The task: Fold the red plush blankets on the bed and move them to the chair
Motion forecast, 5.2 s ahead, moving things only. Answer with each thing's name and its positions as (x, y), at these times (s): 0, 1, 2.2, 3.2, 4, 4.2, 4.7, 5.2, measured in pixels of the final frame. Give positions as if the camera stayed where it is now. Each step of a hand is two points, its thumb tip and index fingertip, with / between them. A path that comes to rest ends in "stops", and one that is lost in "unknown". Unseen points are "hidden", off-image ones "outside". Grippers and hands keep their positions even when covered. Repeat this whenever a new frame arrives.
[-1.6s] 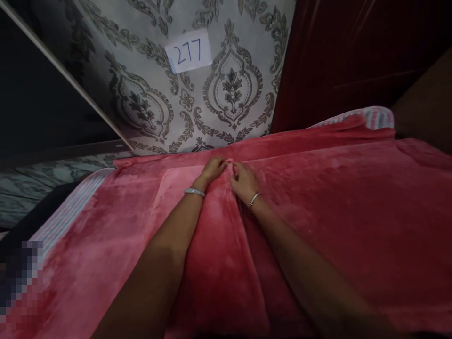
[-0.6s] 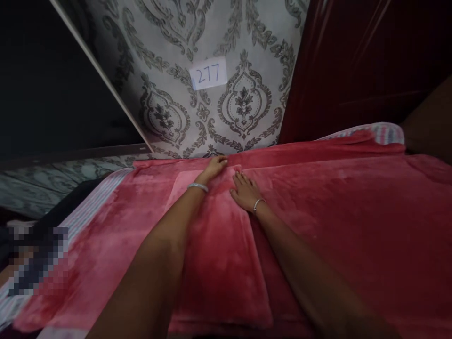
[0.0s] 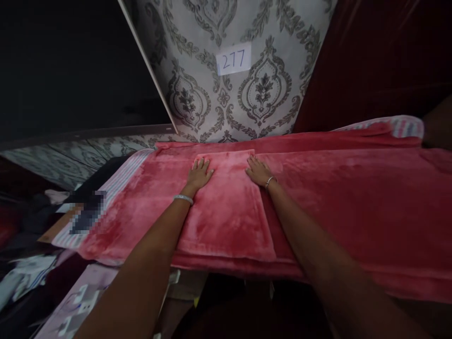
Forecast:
left hand: (213, 170)/(208, 161) (218, 194)/(217, 179) unknown
right hand: (246, 169)/(247, 160) (242, 198)/(243, 181) (240, 235)/(238, 210) (238, 186)/(244, 172) (231, 163)/(237, 153) (233, 166)/(240, 157) stops

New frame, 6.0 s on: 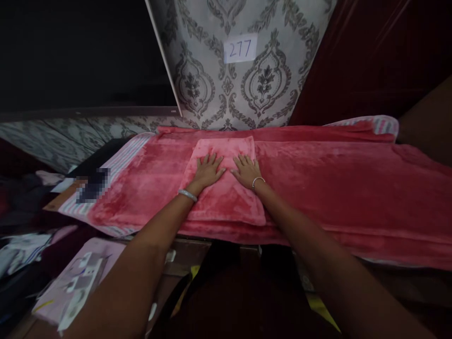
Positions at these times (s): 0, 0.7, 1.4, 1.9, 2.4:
left hand: (225, 169)/(221, 157) (209, 199)/(207, 182) (203, 194)/(203, 179) unknown
right hand: (231, 171)/(233, 160) (231, 201)/(235, 182) (235, 204)/(238, 184) (361, 202)/(353, 189) (364, 205)/(359, 193)

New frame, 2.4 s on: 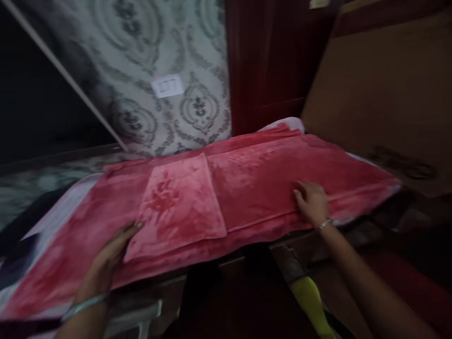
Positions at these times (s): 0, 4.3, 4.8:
left hand: (136, 226)/(136, 225) (183, 177)/(176, 172) (180, 180)/(175, 175)

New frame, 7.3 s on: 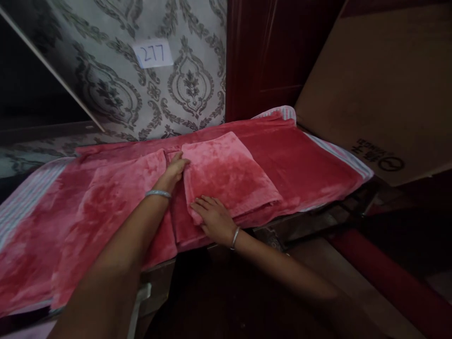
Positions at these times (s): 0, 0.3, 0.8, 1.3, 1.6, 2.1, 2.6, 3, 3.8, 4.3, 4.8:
left hand: (190, 163)/(185, 151) (199, 185)/(195, 171) unknown
right hand: (199, 221)/(188, 207) (197, 219)/(190, 205) (272, 203)/(281, 179) (276, 200)/(272, 183) (277, 204)/(270, 185) (275, 206)/(270, 187) (284, 177)/(281, 162) (219, 142)/(218, 132) (219, 151)/(222, 146) (220, 151)/(222, 146) (212, 155)/(210, 141)

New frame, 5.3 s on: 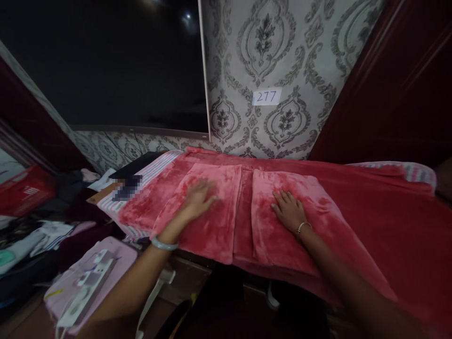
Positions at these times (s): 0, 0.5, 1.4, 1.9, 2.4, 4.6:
red plush blanket: (244, 212) (244, 212) (244, 212) (247, 212) (264, 204) (246, 219)
left hand: (218, 198)/(219, 186) (214, 213)/(216, 198) (221, 196)/(221, 184) (185, 194)/(182, 192) (242, 147)/(241, 135) (192, 200)/(194, 197)
right hand: (272, 203)/(271, 193) (234, 193)/(237, 201) (225, 201)/(230, 187) (225, 199)/(229, 185) (263, 155)/(251, 155) (316, 218)/(317, 209)

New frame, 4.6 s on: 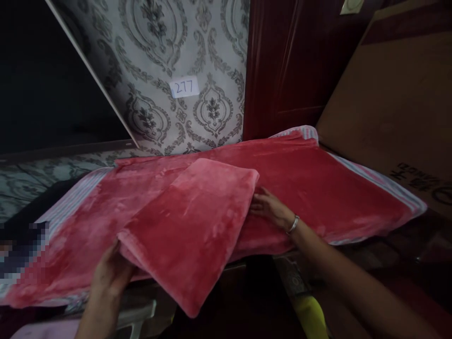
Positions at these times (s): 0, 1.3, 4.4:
red plush blanket: (192, 226) (216, 207) (218, 207)
left hand: (124, 233)/(127, 227) (168, 196)/(165, 194) unknown
right hand: (252, 197)/(254, 188) (274, 202)/(274, 208) (249, 162)/(249, 158)

